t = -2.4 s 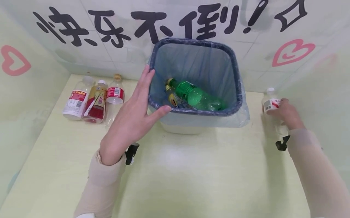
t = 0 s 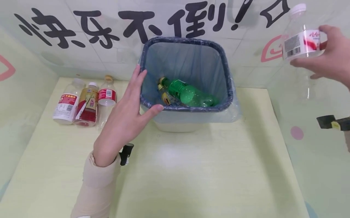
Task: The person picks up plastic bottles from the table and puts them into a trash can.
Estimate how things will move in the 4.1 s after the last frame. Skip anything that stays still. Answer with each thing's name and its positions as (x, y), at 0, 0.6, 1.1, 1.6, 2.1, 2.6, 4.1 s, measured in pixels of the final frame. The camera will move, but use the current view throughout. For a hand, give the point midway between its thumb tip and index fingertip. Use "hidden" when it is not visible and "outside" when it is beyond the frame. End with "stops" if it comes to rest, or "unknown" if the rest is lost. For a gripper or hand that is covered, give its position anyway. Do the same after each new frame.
clear water bottle with white cap and red-white label: (303, 53) (315, 41) (293, 37) (266, 37) (248, 37) (229, 38) (209, 28)
right hand: (300, 45) (310, 30) (285, 34) (259, 33) (240, 35) (222, 35) (205, 9)

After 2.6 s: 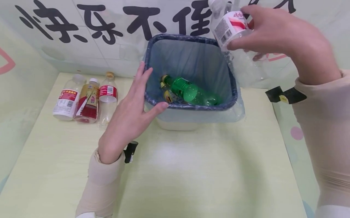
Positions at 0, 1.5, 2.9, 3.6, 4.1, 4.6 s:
clear water bottle with white cap and red-white label: (236, 38) (217, 27) (212, 30) (208, 24) (205, 39) (199, 77)
right hand: (228, 34) (213, 7) (207, 22) (205, 17) (213, 12) (212, 11)

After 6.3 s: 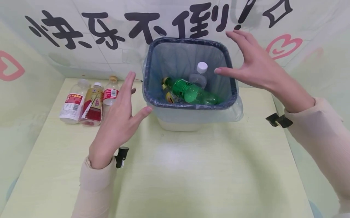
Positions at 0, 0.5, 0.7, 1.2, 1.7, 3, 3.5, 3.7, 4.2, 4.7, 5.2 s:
left hand: (140, 89) (133, 91) (128, 93) (106, 98) (102, 99) (105, 101) (107, 99) (108, 97) (111, 97) (112, 102) (112, 102)
right hand: (217, 51) (219, 59) (220, 64) (223, 70) (223, 75) (222, 84) (220, 86) (220, 85) (221, 84) stops

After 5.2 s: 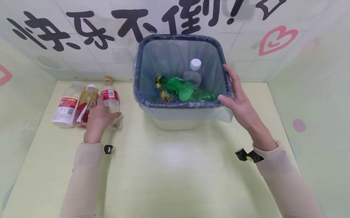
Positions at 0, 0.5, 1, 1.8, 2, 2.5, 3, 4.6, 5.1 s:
clear cola bottle with red label and yellow cap: (112, 102) (112, 101) (113, 100) (115, 101) (114, 98) (111, 89) (91, 63) hidden hidden
left hand: (106, 104) (108, 100) (109, 95) (108, 97) (108, 95) (104, 88) (87, 65) unknown

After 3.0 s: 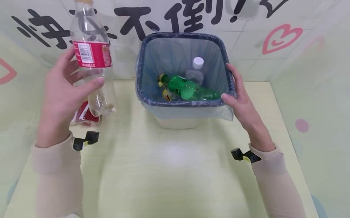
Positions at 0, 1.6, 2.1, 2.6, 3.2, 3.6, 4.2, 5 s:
clear cola bottle with red label and yellow cap: (94, 59) hidden hidden hidden (171, 34) (169, 95) stops

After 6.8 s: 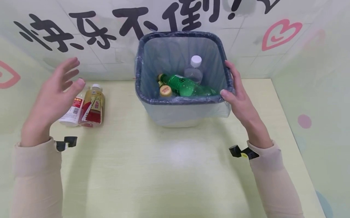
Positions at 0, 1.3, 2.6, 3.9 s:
tea bottle with gold and red label: (93, 107) (93, 107) (105, 105) (104, 90)
left hand: (77, 69) (87, 90) (100, 102) (98, 87)

